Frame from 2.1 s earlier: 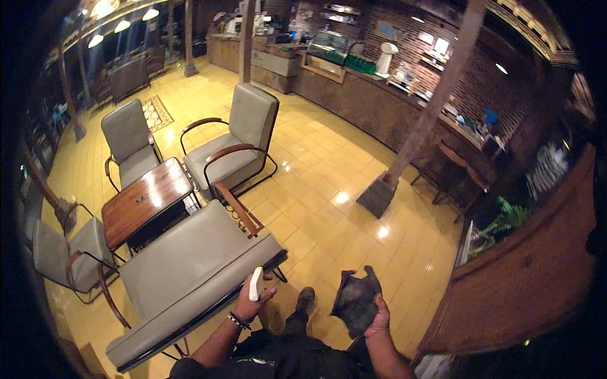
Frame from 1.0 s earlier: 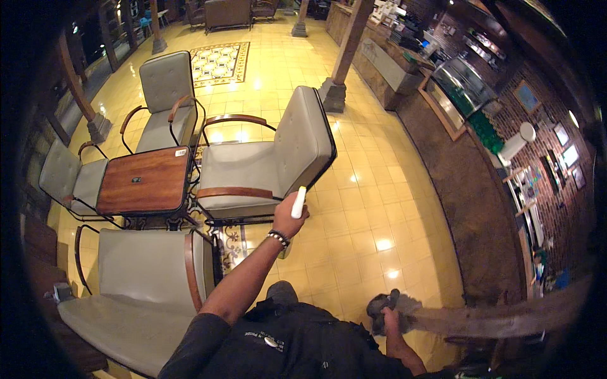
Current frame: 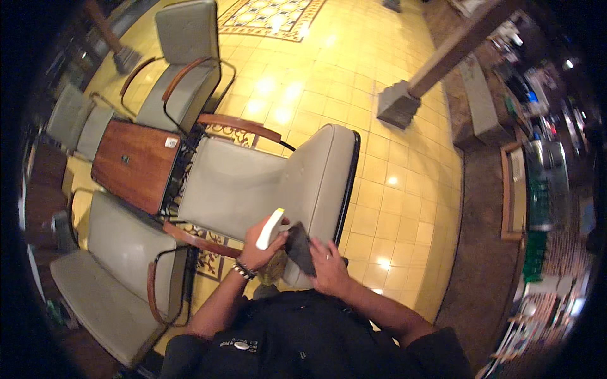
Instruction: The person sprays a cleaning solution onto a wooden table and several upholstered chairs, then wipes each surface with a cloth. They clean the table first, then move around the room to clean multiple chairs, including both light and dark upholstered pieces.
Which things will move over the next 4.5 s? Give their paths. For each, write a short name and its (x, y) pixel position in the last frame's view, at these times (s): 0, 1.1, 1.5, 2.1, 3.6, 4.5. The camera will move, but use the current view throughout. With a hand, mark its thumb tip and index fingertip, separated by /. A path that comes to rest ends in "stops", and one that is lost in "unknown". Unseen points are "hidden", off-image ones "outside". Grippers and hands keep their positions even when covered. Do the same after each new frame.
yellow spray bottle with white trigger head: (271, 246) (267, 287) (232, 291) (245, 270) (181, 215) (187, 197)
dark gray cleaning cloth: (302, 248) (330, 135) (288, 248) (323, 161) (287, 218) (279, 225)
left hand: (287, 233)/(284, 220) (278, 270)/(278, 263) (237, 276)/(238, 263) (255, 248)/(259, 244) (188, 211)/(186, 200) (200, 191)/(201, 182)
right hand: (308, 276)/(309, 249) (303, 147)/(312, 139) (287, 265)/(284, 255) (310, 168)/(314, 155) (285, 230)/(286, 222) (283, 219)/(285, 224)

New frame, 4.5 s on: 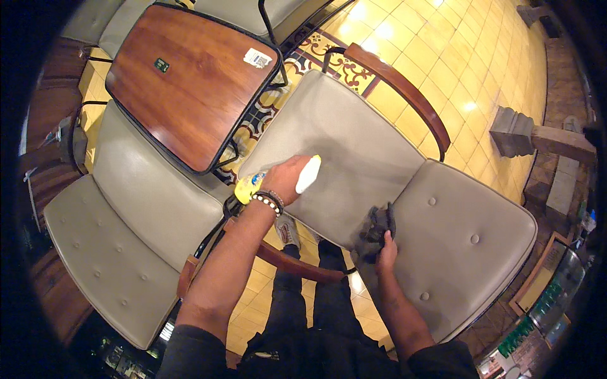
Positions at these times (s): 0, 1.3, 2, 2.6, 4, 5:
yellow spray bottle with white trigger head: (280, 181) (260, 220) (261, 221) (263, 219) (261, 217) (255, 220)
dark gray cleaning cloth: (377, 232) (318, 152) (292, 134) (298, 168) (319, 110) (379, 176)
left hand: (305, 178)/(310, 163) (271, 221)/(266, 205) (270, 221)/(267, 203) (267, 223)/(267, 199) (271, 225)/(269, 198) (265, 218)/(262, 202)
right hand: (387, 231)/(382, 231) (312, 163)/(300, 152) (279, 148)/(274, 133) (300, 170)/(314, 158) (299, 122)/(300, 103) (372, 172)/(392, 160)

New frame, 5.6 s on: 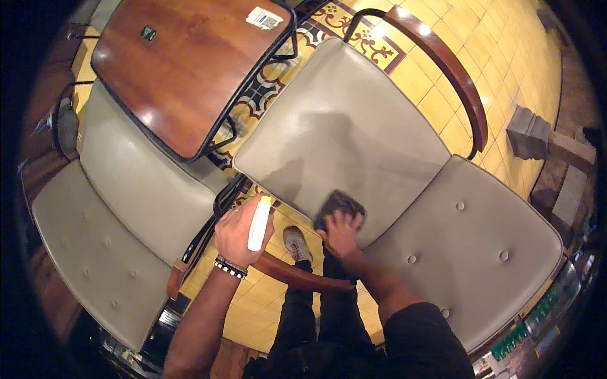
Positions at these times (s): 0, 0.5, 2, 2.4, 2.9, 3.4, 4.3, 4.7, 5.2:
yellow spray bottle with white trigger head: (257, 223) (250, 209) (285, 328) (433, 335) (502, 291) (514, 296) (509, 294) (543, 129) outside
dark gray cleaning cloth: (340, 212) (350, 232) (410, 308) (473, 312) (552, 173) (463, 141) (500, 152) (492, 12) outside
left hand: (270, 218)/(264, 196) (267, 204)/(252, 181) (302, 329)/(288, 320) (450, 324)/(449, 321) (511, 279)/(520, 266) (533, 275)/(532, 272) (527, 274)/(523, 271) (544, 117)/(534, 98) outside
right hand: (317, 229)/(324, 205) (363, 224)/(363, 218) (413, 302)/(416, 293) (485, 305)/(484, 299) (553, 188)/(548, 178) (470, 149)/(461, 136) (497, 150)/(490, 144) (492, 4)/(488, 7) outside

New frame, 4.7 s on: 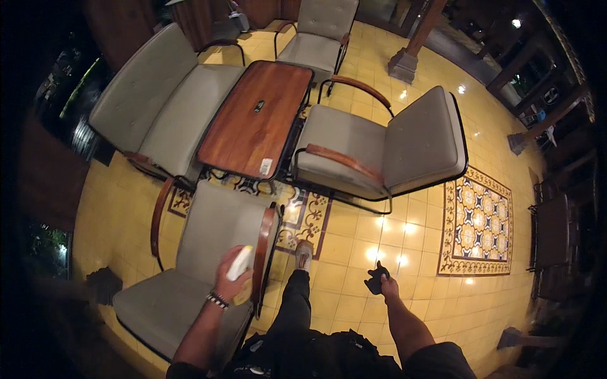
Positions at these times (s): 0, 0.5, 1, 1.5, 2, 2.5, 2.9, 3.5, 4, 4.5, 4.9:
yellow spray bottle with white trigger head: (239, 264) (327, 178) (338, 155) (342, 152) (327, 152) (332, 142) (338, 124) (330, 127) (316, 131) (356, 120) (394, 116)
dark gray cleaning cloth: (377, 279) (389, 248) (390, 209) (395, 204) (390, 192) (388, 194) (388, 195) (388, 196) (389, 192) stops
left hand: (250, 271)/(245, 251) (338, 162)/(333, 160) (350, 149)/(344, 140) (354, 147)/(349, 138) (341, 149)/(337, 141) (344, 139)/(341, 129) (346, 129)/(346, 120) (336, 131)/(336, 125) (326, 135)/(329, 130) (364, 124)/(367, 118) (408, 118)/(410, 113)
right hand: (382, 274)/(380, 276) (399, 243)/(392, 248) (396, 204)/(392, 209) (399, 197)/(394, 203) (396, 185)/(391, 192) (394, 186)/(389, 194) (396, 189)/(390, 196) (394, 191)/(391, 198) (395, 186)/(390, 193) (392, 189)/(386, 190) (395, 186)/(390, 193)

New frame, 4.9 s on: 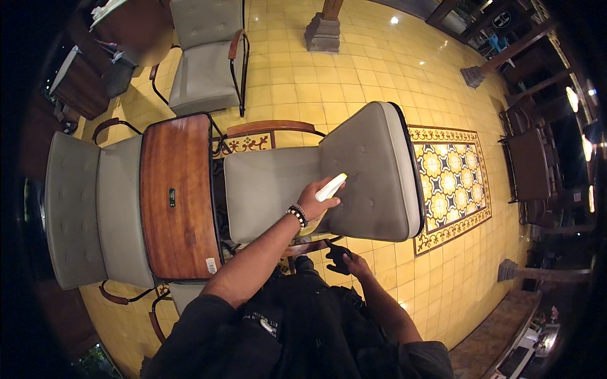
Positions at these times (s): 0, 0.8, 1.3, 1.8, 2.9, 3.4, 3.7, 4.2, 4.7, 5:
yellow spray bottle with white trigger head: (319, 205) (313, 203) (356, 186) (352, 208) (376, 199) (383, 189) (384, 190) (378, 216) (363, 257) (350, 257)
dark gray cleaning cloth: (339, 258) (346, 262) (388, 249) (394, 170) (416, 168) (349, 118) (357, 118) (370, 160) (387, 205) (332, 203)
left hand: (338, 201)/(341, 188) (330, 196)/(332, 181) (369, 190)/(372, 177) (369, 206)/(358, 195) (385, 190)/(372, 183) (391, 186)/(383, 178) (396, 186)/(385, 176) (373, 205)/(361, 210) (357, 250)/(349, 258) (343, 248)/(337, 258)
right hand: (343, 254)/(341, 255) (352, 258)/(349, 260) (404, 258)/(398, 251) (385, 177)/(387, 156) (420, 180)/(414, 166) (356, 119)/(348, 124) (362, 108)/(353, 111) (380, 156)/(367, 164) (412, 194)/(404, 211) (339, 208)/(332, 208)

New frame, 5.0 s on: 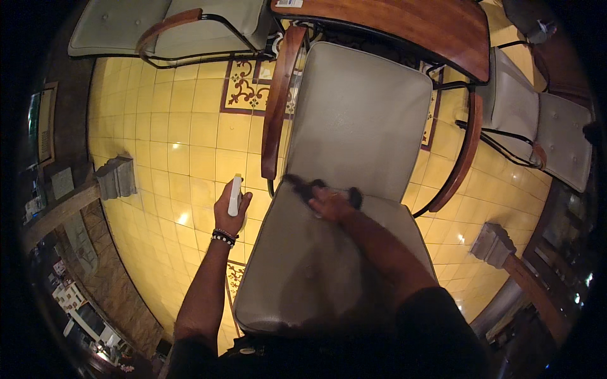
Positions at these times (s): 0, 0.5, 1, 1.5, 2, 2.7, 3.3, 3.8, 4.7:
yellow spray bottle with white trigger head: (233, 201) (248, 186) (241, 199) (364, 292) (396, 294) (421, 277) (442, 212) (448, 214) (449, 214)
dark gray cleaning cloth: (322, 195) (312, 204) (382, 296) (449, 237) (435, 179) (468, 60) (400, 57) (394, 174) (299, 147)
left hand: (251, 195)/(239, 180) (261, 177)/(248, 161) (259, 195)/(247, 173) (377, 290)/(399, 275) (417, 296)/(430, 282) (448, 270)/(448, 255) (424, 199)/(421, 199) (431, 214)/(426, 206) (437, 212)/(429, 199)
right hand: (312, 203)/(315, 192) (305, 218)/(301, 206) (386, 318)/(380, 293) (464, 224)/(453, 225) (430, 199)/(434, 178) (478, 47)/(469, 49) (399, 47)/(394, 51) (415, 179)/(402, 188) (313, 153)/(295, 155)

